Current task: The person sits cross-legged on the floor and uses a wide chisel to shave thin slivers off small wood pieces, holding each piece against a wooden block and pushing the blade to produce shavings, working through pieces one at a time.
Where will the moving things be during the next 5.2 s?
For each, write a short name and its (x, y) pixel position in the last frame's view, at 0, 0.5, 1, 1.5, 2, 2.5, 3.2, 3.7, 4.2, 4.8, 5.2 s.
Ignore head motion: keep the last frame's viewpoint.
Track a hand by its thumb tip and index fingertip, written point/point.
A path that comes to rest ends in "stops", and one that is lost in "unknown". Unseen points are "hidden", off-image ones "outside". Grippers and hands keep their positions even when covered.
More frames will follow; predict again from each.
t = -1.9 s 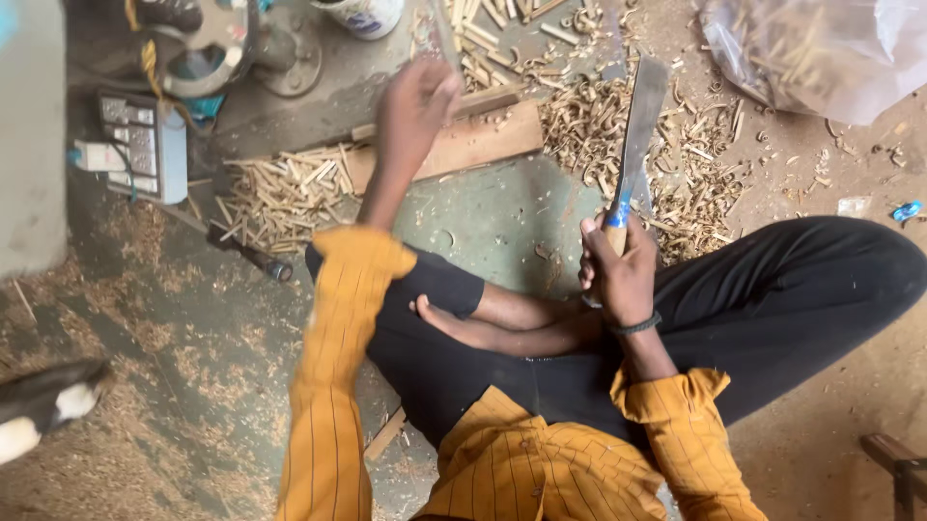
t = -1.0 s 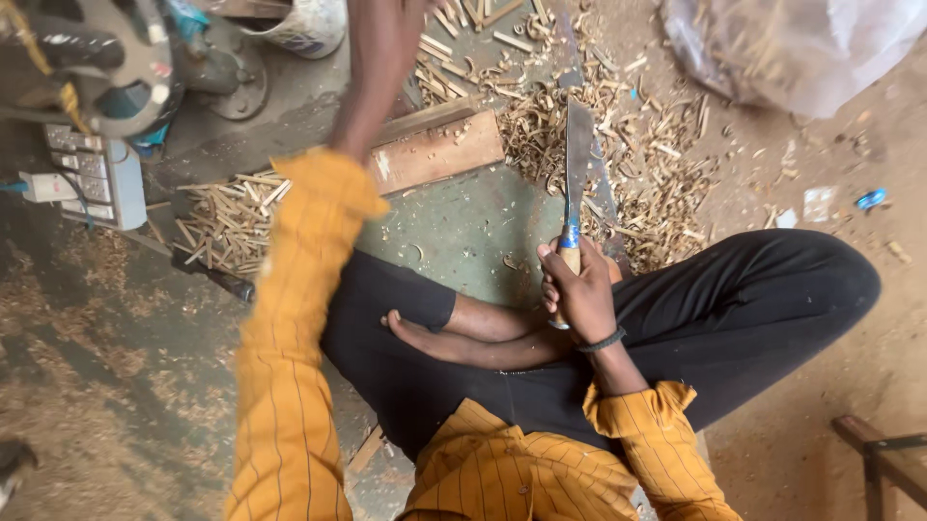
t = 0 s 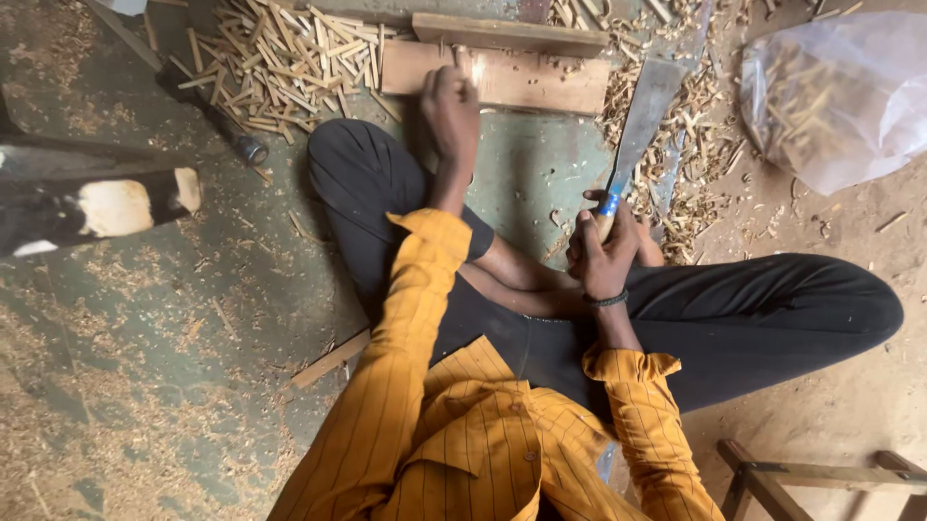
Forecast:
wide steel chisel with blue-banded wooden handle: (627, 159) (647, 170) (646, 165) (637, 153) (632, 156) (633, 152) (545, 171) (523, 136) (515, 158) (514, 129) (617, 180)
small thin wood strip: (463, 64) (479, 101) (504, 95) (522, 60) (515, 79) (516, 73) (523, 66) stops
left hand: (464, 79)/(462, 74) (486, 94)/(486, 85) (516, 92)/(519, 81) (509, 63)/(512, 50) (504, 76)/(515, 66) (514, 84)/(513, 63) (510, 113)/(515, 128) (520, 136)/(534, 161) (509, 156)/(522, 181) (509, 124)/(522, 156) (522, 81)/(508, 62)
right hand: (583, 212)/(588, 195) (601, 212)/(606, 196) (603, 210)/(608, 194) (601, 199)/(603, 184) (598, 197)/(598, 183) (596, 199)/(596, 186) (539, 211)/(560, 168) (517, 183)/(534, 143) (509, 212)/(526, 168) (499, 183)/(524, 142) (599, 217)/(599, 216)

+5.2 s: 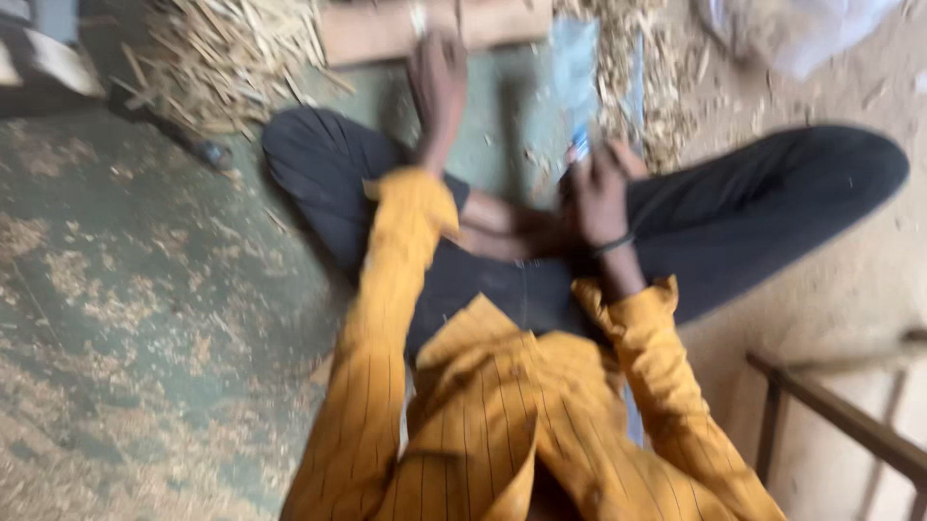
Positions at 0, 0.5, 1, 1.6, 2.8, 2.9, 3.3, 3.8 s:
wide steel chisel with blue-banded wooden handle: (579, 116) (732, 94) (714, 93) (703, 95) (580, 108) (551, 109) (488, 121) (476, 75)
small thin wood strip: (459, 20) (650, 42) hidden hidden hidden hidden hidden hidden
small thin wood strip: hidden hidden hidden outside (455, 9) stops
left hand: (466, 37)/(447, 21) (640, 48)/(655, 29) outside outside (468, 22)/(451, 24) (464, 33)/(458, 40) (485, 128)/(504, 140) (481, 76)/(494, 95)
right hand: (570, 157)/(570, 156) (696, 150)/(696, 125) (679, 146)/(680, 125) (672, 144)/(672, 119) (561, 163)/(596, 115) (549, 162)/(572, 115) (494, 163)/(501, 117) (481, 119)/(491, 73)

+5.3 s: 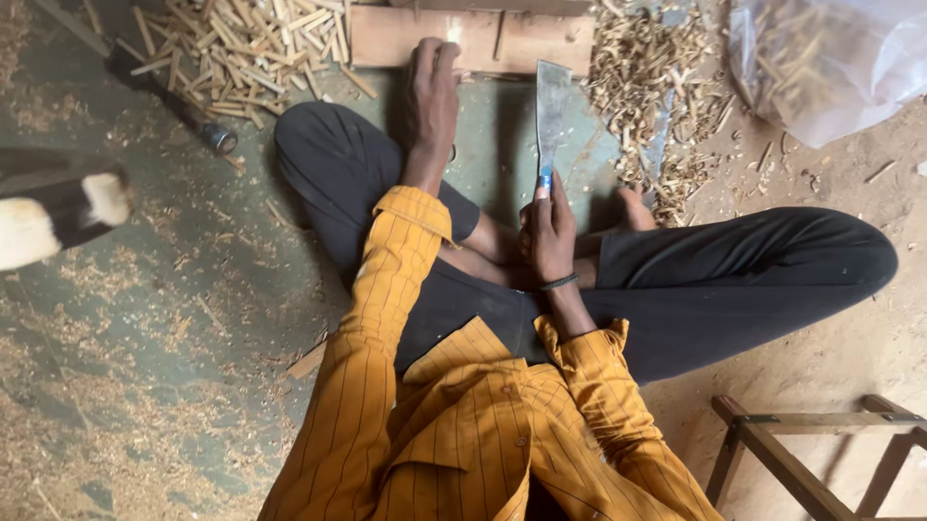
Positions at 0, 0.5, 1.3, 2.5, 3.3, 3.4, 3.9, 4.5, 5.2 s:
wide steel chisel with blue-banded wooden handle: (546, 152) (510, 146) (504, 112) (569, 158) (582, 162) (583, 160) (585, 159) (592, 162) (595, 174)
left hand: (464, 71)/(458, 48) (504, 107)/(501, 83) (509, 93)/(509, 63) (501, 44)/(487, 21) (364, 54)/(350, 43) (467, 107)/(465, 96) (488, 63)/(500, 73) (520, 88)/(517, 82) unknown
right hand: (542, 193)/(549, 165) (507, 190)/(527, 146) (502, 158)/(517, 118) (559, 196)/(544, 187) (572, 197)/(557, 180) (570, 200)/(559, 180) (574, 198)/(562, 177) (588, 200)/(567, 178) (598, 208)/(565, 186)

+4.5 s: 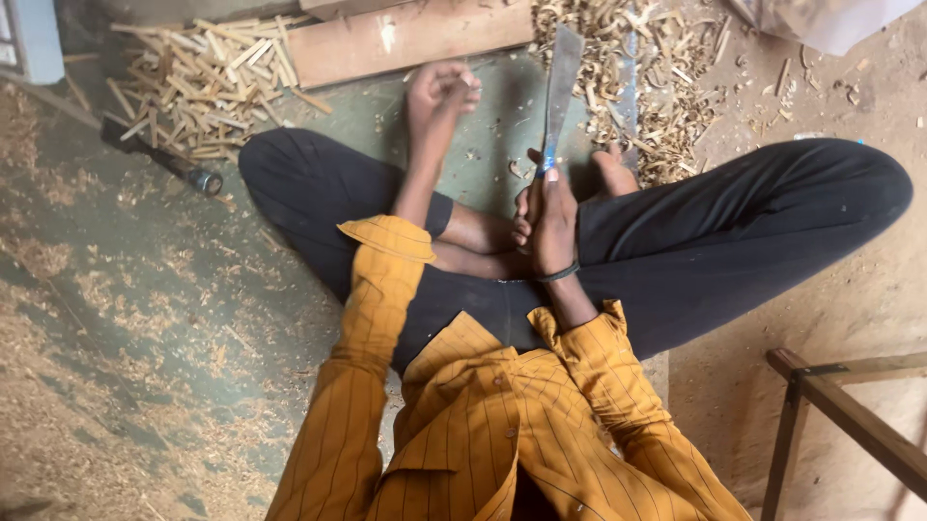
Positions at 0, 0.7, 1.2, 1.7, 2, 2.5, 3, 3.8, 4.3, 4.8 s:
wide steel chisel with blue-banded wooden handle: (553, 130) (562, 142) (550, 135) (552, 128) (550, 130) (512, 133) (463, 129) (488, 107) (462, 122) (466, 90)
small thin wood strip: hidden hidden (402, 27) (438, 24) (438, 24) (436, 11) (445, 33) (445, 33) (445, 33) (444, 20)
right hand: (555, 172)/(534, 152) (569, 177)/(535, 160) (558, 173)/(528, 159) (561, 166)/(535, 153) (558, 166)/(532, 155) (506, 192)/(534, 141) (471, 177)/(476, 128) (485, 159)/(499, 121) (471, 170)/(481, 129) (475, 135)/(484, 103)

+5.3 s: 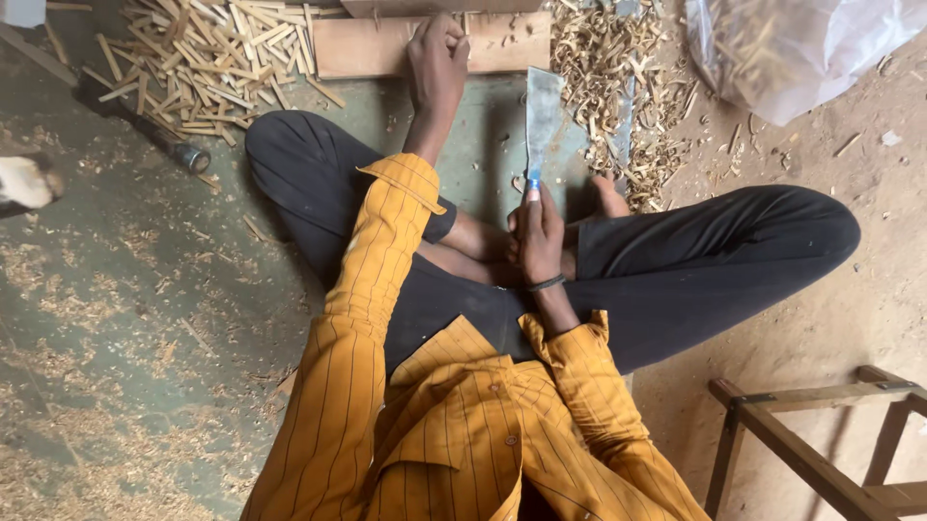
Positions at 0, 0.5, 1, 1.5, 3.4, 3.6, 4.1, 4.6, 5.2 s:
wide steel chisel with blue-banded wooden handle: (536, 156) (497, 153) (475, 130) (513, 139) (533, 156) stops
small pale wood strip: hidden hidden hidden hidden hidden (467, 24) (462, 33) (417, 43) (441, 34)
left hand: (465, 39)/(457, 35) (456, 74)/(454, 57) (484, 127)/(474, 90) (452, 81)/(456, 59) outside (458, 33)/(452, 24) (458, 55)/(460, 46) (424, 52)/(408, 36) (448, 55)/(442, 42)
right hand: (535, 195)/(520, 185) (494, 194)/(516, 151) (477, 175)/(493, 131) (517, 182)/(509, 170) (529, 195)/(517, 200) (534, 191)/(520, 186) (530, 188)/(522, 178) stops

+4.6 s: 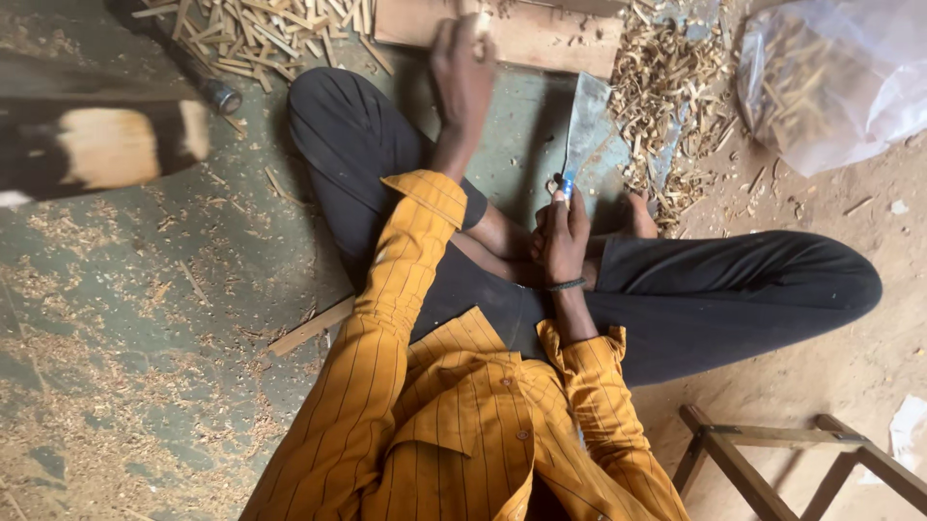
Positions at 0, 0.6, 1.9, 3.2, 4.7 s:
wide steel chisel with blue-banded wooden handle: (574, 159) (571, 160) (505, 137) (507, 125) (544, 161)
small pale wood strip: (482, 23) (509, 19) (516, 34) (516, 34) (516, 13)
left hand: (484, 34)/(473, 14) (508, 42)/(505, 28) (523, 126)/(519, 85) (511, 117)/(517, 87) (519, 21)/(515, 14)
right hand: (561, 194)/(551, 186) (558, 194)/(550, 184) (500, 178)/(521, 140) (504, 162)/(524, 121) (534, 194)/(542, 177)

